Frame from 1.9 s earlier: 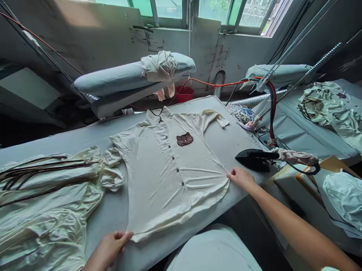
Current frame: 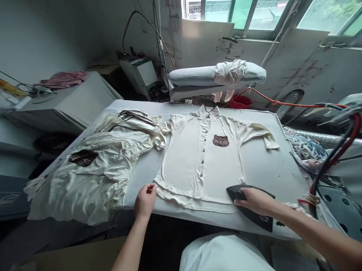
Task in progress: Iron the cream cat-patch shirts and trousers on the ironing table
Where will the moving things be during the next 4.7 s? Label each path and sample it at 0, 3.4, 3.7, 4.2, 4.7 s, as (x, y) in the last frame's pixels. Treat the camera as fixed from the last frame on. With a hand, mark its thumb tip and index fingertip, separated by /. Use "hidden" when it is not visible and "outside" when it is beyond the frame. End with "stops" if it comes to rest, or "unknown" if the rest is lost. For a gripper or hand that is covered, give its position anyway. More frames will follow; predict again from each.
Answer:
cream cat-patch shirt: (203, 160) (179, 181) (199, 181) (195, 182) (189, 184)
black steam iron: (252, 205) (285, 172) stops
right hand: (234, 200)/(239, 201) (183, 150)/(183, 149) (222, 159)/(219, 159) (212, 155)/(210, 152) (219, 177)/(213, 169)

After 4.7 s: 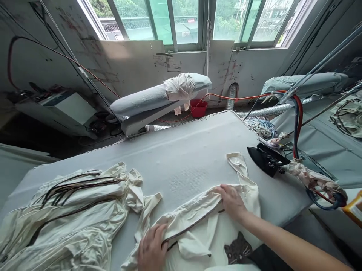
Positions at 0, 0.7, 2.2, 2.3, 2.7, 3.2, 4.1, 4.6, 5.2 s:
cream cat-patch shirt: (201, 233) (199, 226) (214, 228) (216, 227) (217, 220) (219, 221) (206, 240) (203, 242) (205, 237)
black steam iron: (266, 159) (266, 159) (266, 159) (266, 159) (266, 159) (266, 159) (266, 159) (266, 159) (268, 175)
left hand: (163, 240)/(167, 226) (175, 218)/(180, 207) unknown
right hand: (224, 199)/(214, 194) (203, 209)/(193, 197) (214, 187)/(215, 200) (213, 188)/(215, 201) (210, 183)/(208, 189) (240, 184)/(244, 189) (223, 217)/(218, 210) (227, 194)/(229, 196) (259, 175)/(260, 174)

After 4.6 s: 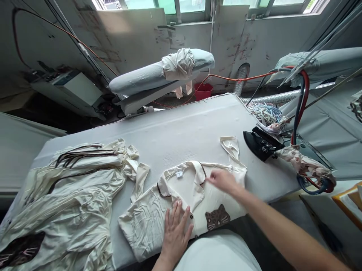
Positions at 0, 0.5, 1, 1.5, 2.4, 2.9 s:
cream cat-patch shirt: (184, 207) (185, 203) (185, 192) (192, 196) (171, 210) (165, 217)
black steam iron: (261, 144) (254, 157) (212, 186) (213, 169) (183, 169) (175, 190)
left hand: (187, 222)/(190, 207) (176, 179)/(174, 183) (195, 159)/(191, 157) (193, 159)/(191, 158) (161, 172)/(167, 169) (152, 185)/(151, 185)
right hand: (211, 172)/(214, 173) (243, 156)/(245, 156) (197, 194)/(207, 191) (195, 169)/(205, 171) (166, 187)/(177, 180) (158, 189)/(166, 190)

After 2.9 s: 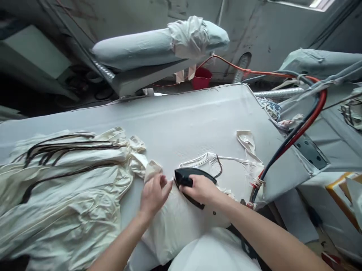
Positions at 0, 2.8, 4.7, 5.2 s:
black steam iron: (195, 185) hidden (275, 154) (275, 154)
cream cat-patch shirt: (59, 211) (59, 211) hidden (160, 225)

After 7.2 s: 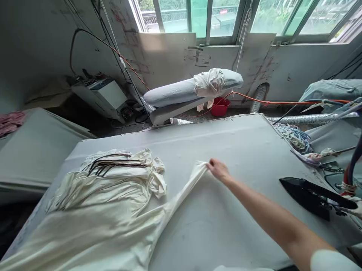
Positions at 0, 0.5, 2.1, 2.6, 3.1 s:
cream cat-patch shirt: (113, 241) (164, 219) (152, 269) (173, 270) (183, 240)
right hand: (209, 166)/(210, 168) (257, 205)/(264, 208) (272, 226)/(266, 207) (263, 203)/(263, 205) (316, 200)/(306, 189)

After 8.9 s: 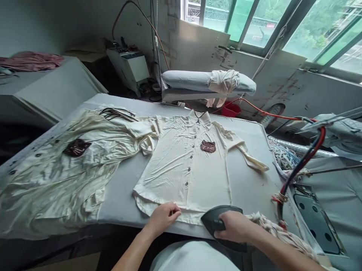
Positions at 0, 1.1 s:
black steam iron: (225, 226) (145, 177)
right hand: (217, 231)/(222, 228) (121, 188)/(137, 185)

